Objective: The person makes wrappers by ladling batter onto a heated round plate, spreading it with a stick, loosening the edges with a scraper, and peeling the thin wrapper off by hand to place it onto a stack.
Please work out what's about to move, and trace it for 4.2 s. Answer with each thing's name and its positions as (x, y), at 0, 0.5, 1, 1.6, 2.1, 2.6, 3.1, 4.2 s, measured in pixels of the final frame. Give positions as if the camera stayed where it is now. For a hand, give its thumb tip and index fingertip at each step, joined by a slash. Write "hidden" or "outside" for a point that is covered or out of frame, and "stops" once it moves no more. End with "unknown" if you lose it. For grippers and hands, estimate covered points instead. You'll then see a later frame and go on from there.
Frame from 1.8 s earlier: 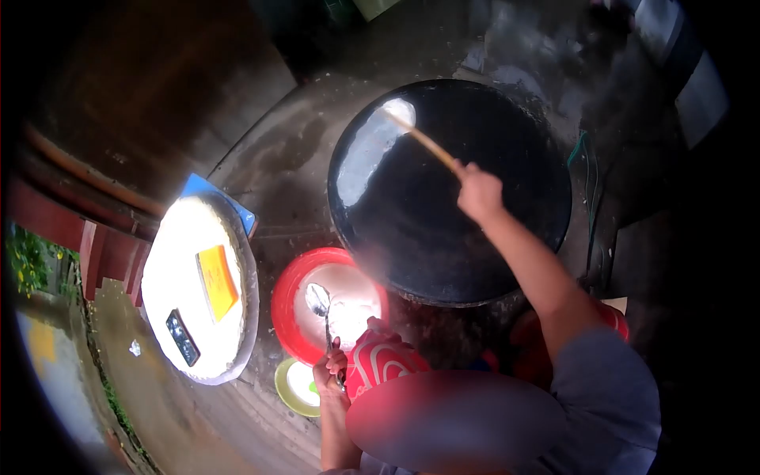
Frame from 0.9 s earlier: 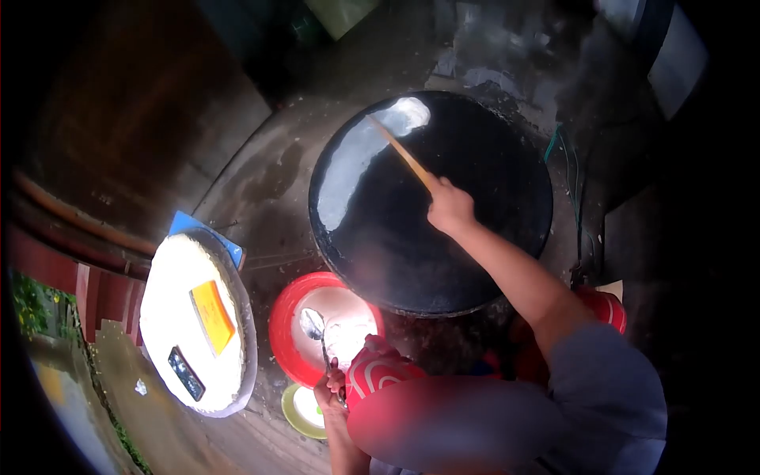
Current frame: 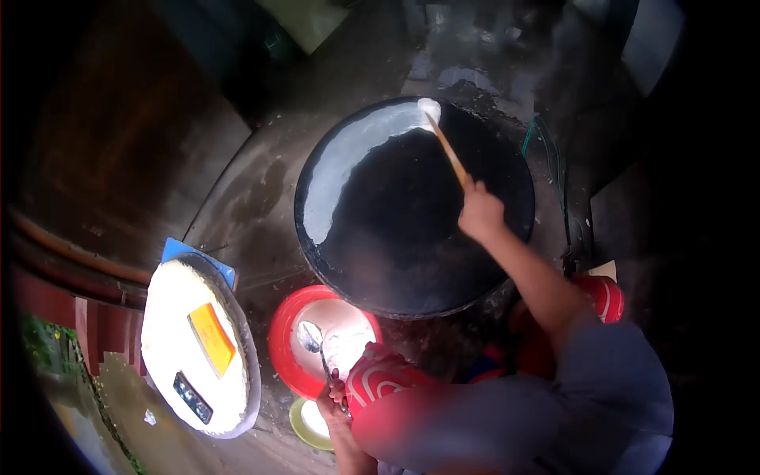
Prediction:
wooden spreading stick: (450, 153) (428, 149) (485, 135) (471, 150) (490, 155) (422, 182) (442, 177) (411, 238)
metal ladle: (323, 362) (322, 365) (303, 363) (313, 364) (313, 367) (314, 368) (312, 371) (310, 382)
left hand: (328, 378)/(333, 369) (323, 378)/(328, 369) (301, 375)/(304, 367) (313, 372)/(318, 366) (317, 378)/(322, 370) (317, 378)/(322, 371) (317, 380)/(323, 373) (316, 390)/(320, 383)
right hand: (469, 196)/(470, 168) (450, 191)/(448, 169) (518, 184)/(513, 169) (503, 174)/(492, 169) (511, 188)/(504, 175) (462, 200)/(454, 193) (475, 206)/(471, 196) (451, 257)/(443, 248)

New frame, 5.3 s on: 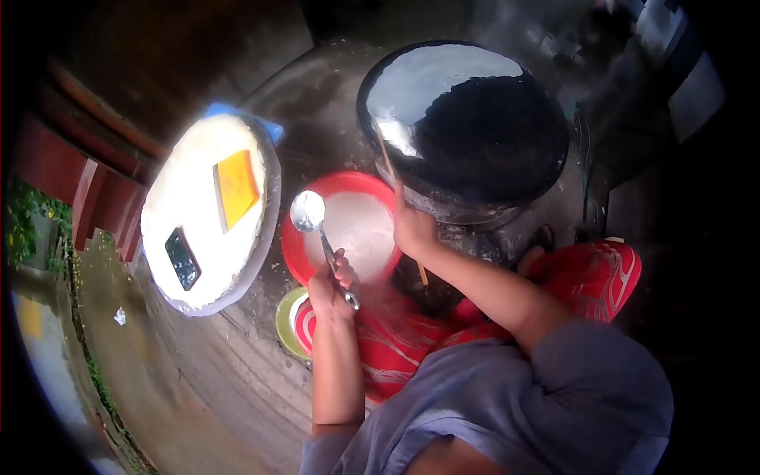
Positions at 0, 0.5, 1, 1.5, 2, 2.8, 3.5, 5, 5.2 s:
wooden spreading stick: (394, 184) (419, 200) (457, 221) (449, 210) (516, 199) (551, 180) (550, 180) (538, 74) (551, 97)
metal ladle: (325, 246) (326, 251) (327, 255) (329, 256) (336, 250) (348, 237) (354, 224) (360, 194) (358, 199)
left hand: (327, 258)/(340, 251) (325, 265)/(337, 257) (329, 262)/(341, 257) (331, 263)/(341, 258) (335, 255)/(344, 253) (350, 245)/(355, 240) (351, 228)/(354, 226) (360, 207)/(365, 202) (357, 211)/(364, 207)
right hand: (401, 216)/(405, 182) (414, 221)/(425, 189) (453, 260)/(466, 218) (461, 252)/(463, 216) (518, 246)/(522, 214) (567, 220)/(564, 198) (582, 208)/(577, 190) (560, 100)/(552, 87) (571, 114)/(565, 105)

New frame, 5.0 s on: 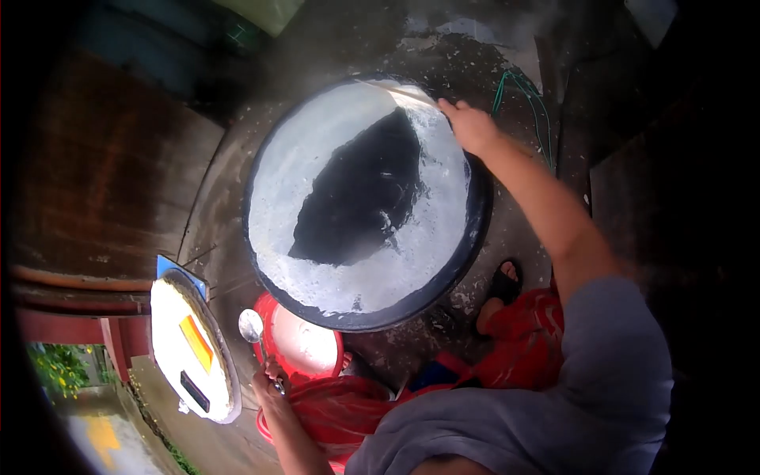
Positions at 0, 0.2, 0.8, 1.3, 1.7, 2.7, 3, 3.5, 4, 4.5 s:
wooden spreading stick: (416, 97) (444, 126) (393, 166) (354, 191) (387, 187) (316, 296) (332, 285) (373, 242) (422, 200) (436, 190)
metal ladle: (262, 350) (264, 354) (268, 360) (264, 366) stops
left hand: (267, 360)/(267, 358) (267, 363)/(269, 360) (272, 369)/(276, 364) (269, 376)/(272, 372) stops
right hand: (461, 120)/(444, 102) (480, 139)/(469, 126) (428, 187)/(419, 177) (400, 211)/(391, 201) (411, 220)/(403, 210) (366, 319)/(347, 303) (383, 315)/(365, 297) (419, 279)/(407, 262) (460, 244)/(456, 228) (469, 216)/(463, 209)

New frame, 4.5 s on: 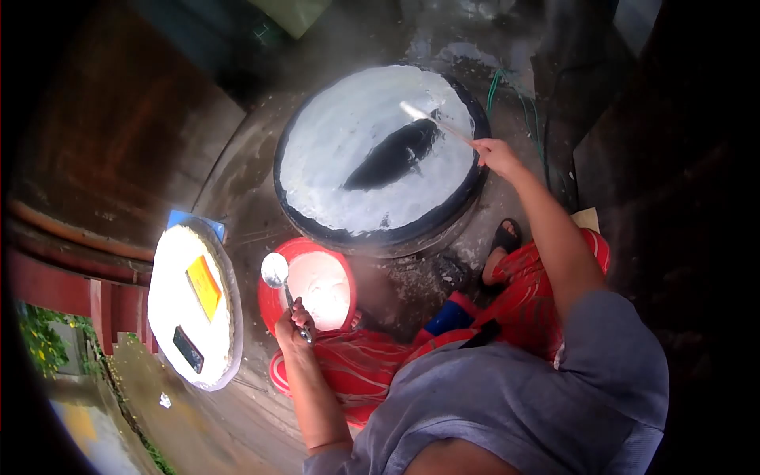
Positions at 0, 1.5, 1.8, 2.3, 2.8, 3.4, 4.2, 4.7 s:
wooden spreading stick: (451, 131) (383, 219) (416, 179) (409, 210) (467, 166) (477, 165) (444, 202) (451, 200)
metal ladle: (287, 296) (287, 298) (289, 299) (290, 299) (289, 299) (286, 304) (298, 294) (322, 296)
left hand: (289, 305)/(296, 299) (291, 309)/(294, 304) (292, 311)/(296, 305) (292, 311)/(296, 306) (293, 309)/(299, 304) (287, 314)/(295, 308) (295, 322)/(311, 312) (317, 330)/(337, 321)
right hand: (477, 149)/(472, 148) (430, 246)/(406, 228) (447, 217)/(433, 192) (450, 245)/(437, 223) (489, 203)/(482, 178) (508, 184)/(499, 178) (478, 220)/(469, 210) (473, 234)/(466, 219)

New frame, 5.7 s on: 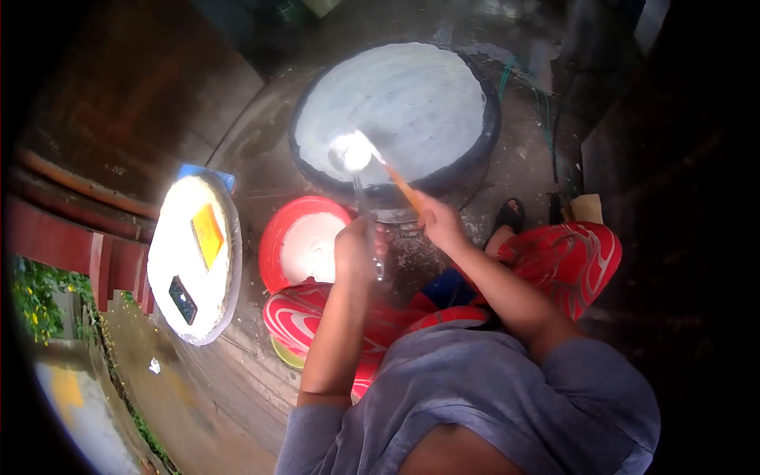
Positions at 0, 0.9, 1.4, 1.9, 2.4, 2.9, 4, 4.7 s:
wooden spreading stick: (401, 184) (471, 183) (467, 180) (424, 196) (415, 224) (433, 154) (416, 142) (413, 124)
metal ladle: (362, 202) (270, 281) (301, 260) (309, 264) stops
left hand: (363, 216)/(375, 219) (261, 296)/(268, 292) (291, 292)/(297, 288) (296, 284)/(304, 280) (298, 285)/(306, 281) (295, 315)/(301, 309) unknown
right hand: (425, 210)/(415, 192) (488, 213)/(486, 193) (486, 205)/(479, 189) (462, 232)/(450, 213) (450, 250)/(438, 232) (450, 180)/(446, 157) (430, 153)/(422, 143) (424, 149)/(418, 137)

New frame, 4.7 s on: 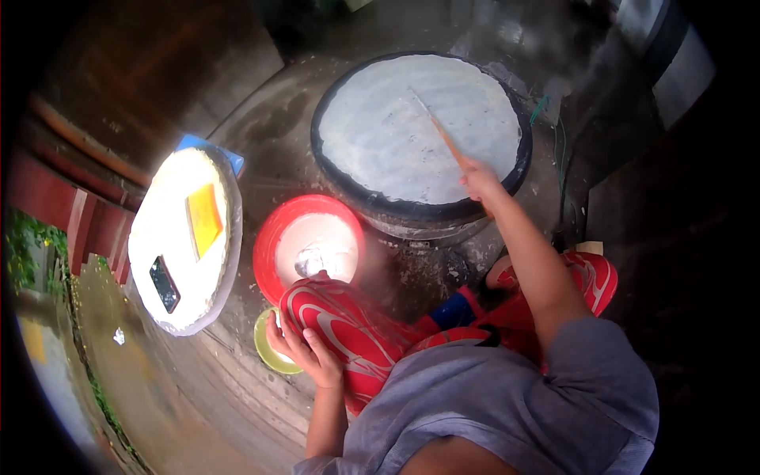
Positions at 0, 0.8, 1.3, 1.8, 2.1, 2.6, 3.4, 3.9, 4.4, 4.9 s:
wooden spreading stick: (450, 144) (369, 155) (285, 319) (296, 317) (291, 315) (301, 243) (334, 230) stops
orange scraper: (204, 220) (204, 220) (204, 220) (204, 220) (204, 220) (204, 220) (205, 214) (237, 193) (477, 162) (530, 113)
green spatula: hidden (299, 375) (286, 354) (289, 348) (290, 341) (287, 348) (305, 360) (305, 360) hidden hidden
right hand: (461, 173)/(455, 159) (421, 216)/(403, 179) (288, 315)/(291, 310) (303, 308)/(299, 307) (292, 311)/(292, 308) (328, 232)/(319, 230) (418, 279)/(414, 271) (391, 239)/(390, 212) (492, 155)/(498, 135) (536, 106)/(550, 94)

